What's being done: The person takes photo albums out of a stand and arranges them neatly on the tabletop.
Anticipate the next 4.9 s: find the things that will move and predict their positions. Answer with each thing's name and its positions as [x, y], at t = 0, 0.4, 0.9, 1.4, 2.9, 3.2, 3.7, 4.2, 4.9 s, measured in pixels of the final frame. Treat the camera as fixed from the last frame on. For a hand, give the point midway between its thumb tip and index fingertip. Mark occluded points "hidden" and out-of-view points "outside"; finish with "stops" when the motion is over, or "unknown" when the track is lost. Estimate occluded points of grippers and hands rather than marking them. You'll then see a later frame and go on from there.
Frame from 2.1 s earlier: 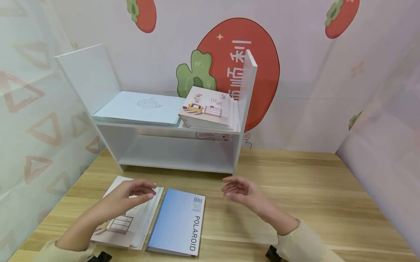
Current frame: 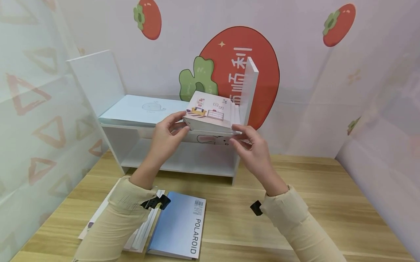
stack of white room-illustrated albums: [211, 111] [212, 112] [212, 111] [211, 114] [210, 119] [209, 119] [209, 120] [209, 124] [209, 126]
left hand: [187, 120] [189, 117] [190, 118] [187, 122] [186, 130] [184, 133] [186, 135] [188, 135] [189, 138]

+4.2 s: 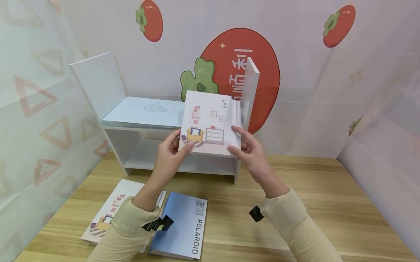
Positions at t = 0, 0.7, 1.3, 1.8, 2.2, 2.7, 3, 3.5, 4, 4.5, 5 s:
stack of white room-illustrated albums: [209, 124] [210, 127] [209, 128] [211, 132] [210, 136] [211, 142] [211, 145] [211, 151] [217, 163] [222, 169] [228, 177]
left hand: [189, 135] [190, 139] [189, 143] [190, 148] [188, 153] [188, 160] [188, 164] [189, 171] [194, 178] [201, 185] [208, 192]
right hand: [230, 137] [230, 141] [233, 141] [234, 144] [233, 148] [233, 153] [234, 158] [235, 164] [240, 172] [245, 180] [250, 188]

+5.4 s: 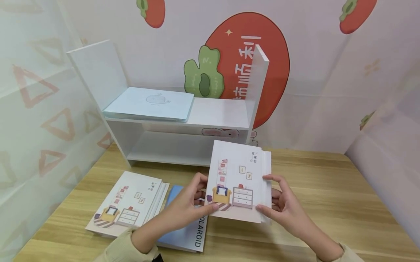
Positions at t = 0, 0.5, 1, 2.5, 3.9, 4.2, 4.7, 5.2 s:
stack of white room-illustrated albums: [238, 181] [244, 194] [245, 204] [245, 220] [245, 222] [245, 222] [244, 222] [241, 223]
left hand: [216, 196] [222, 208] [223, 218] [221, 234] [220, 237] [220, 237] [221, 236] [215, 225]
right hand: [261, 194] [265, 204] [266, 213] [264, 227] [264, 232] [266, 231] [270, 228] [268, 217]

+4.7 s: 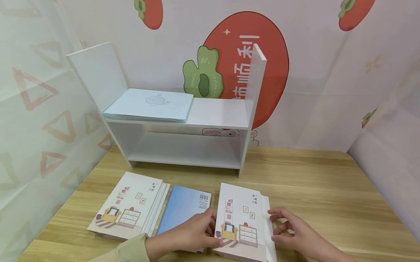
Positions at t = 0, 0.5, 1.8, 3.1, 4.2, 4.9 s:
left hand: [221, 236] [215, 225] [172, 166] [116, 110] [121, 115] [108, 116]
right hand: [270, 227] [268, 216] [257, 159] [210, 122] [180, 118] [185, 122]

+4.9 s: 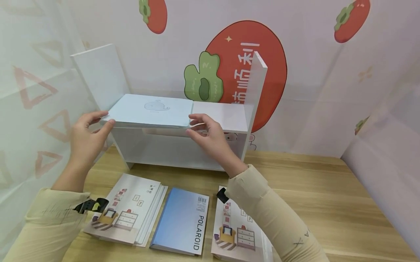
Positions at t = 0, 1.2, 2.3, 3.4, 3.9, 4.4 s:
stack of light blue whale albums: [150, 111] [148, 111] [147, 115] [152, 120] [157, 122] [161, 125]
left hand: [109, 117] [107, 118] [106, 125] [111, 129] [116, 131] [121, 133]
right hand: [187, 125] [183, 125] [186, 125] [189, 127] [194, 128] [200, 131]

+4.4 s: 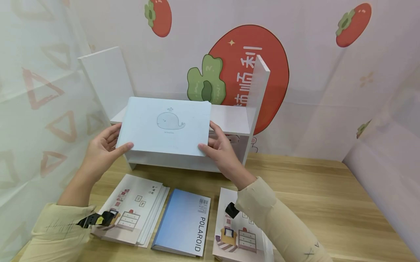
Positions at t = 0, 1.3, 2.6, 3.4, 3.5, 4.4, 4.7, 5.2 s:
stack of light blue whale albums: [165, 127] [184, 139] [204, 153] [221, 162] [224, 163] [248, 171] [258, 172] [276, 174]
left hand: [125, 134] [142, 144] [160, 158] [176, 167] [178, 168] [202, 175] [212, 176] [230, 176]
right hand: [202, 132] [222, 144] [246, 161] [262, 170] [265, 171] [289, 179] [300, 181] [319, 185]

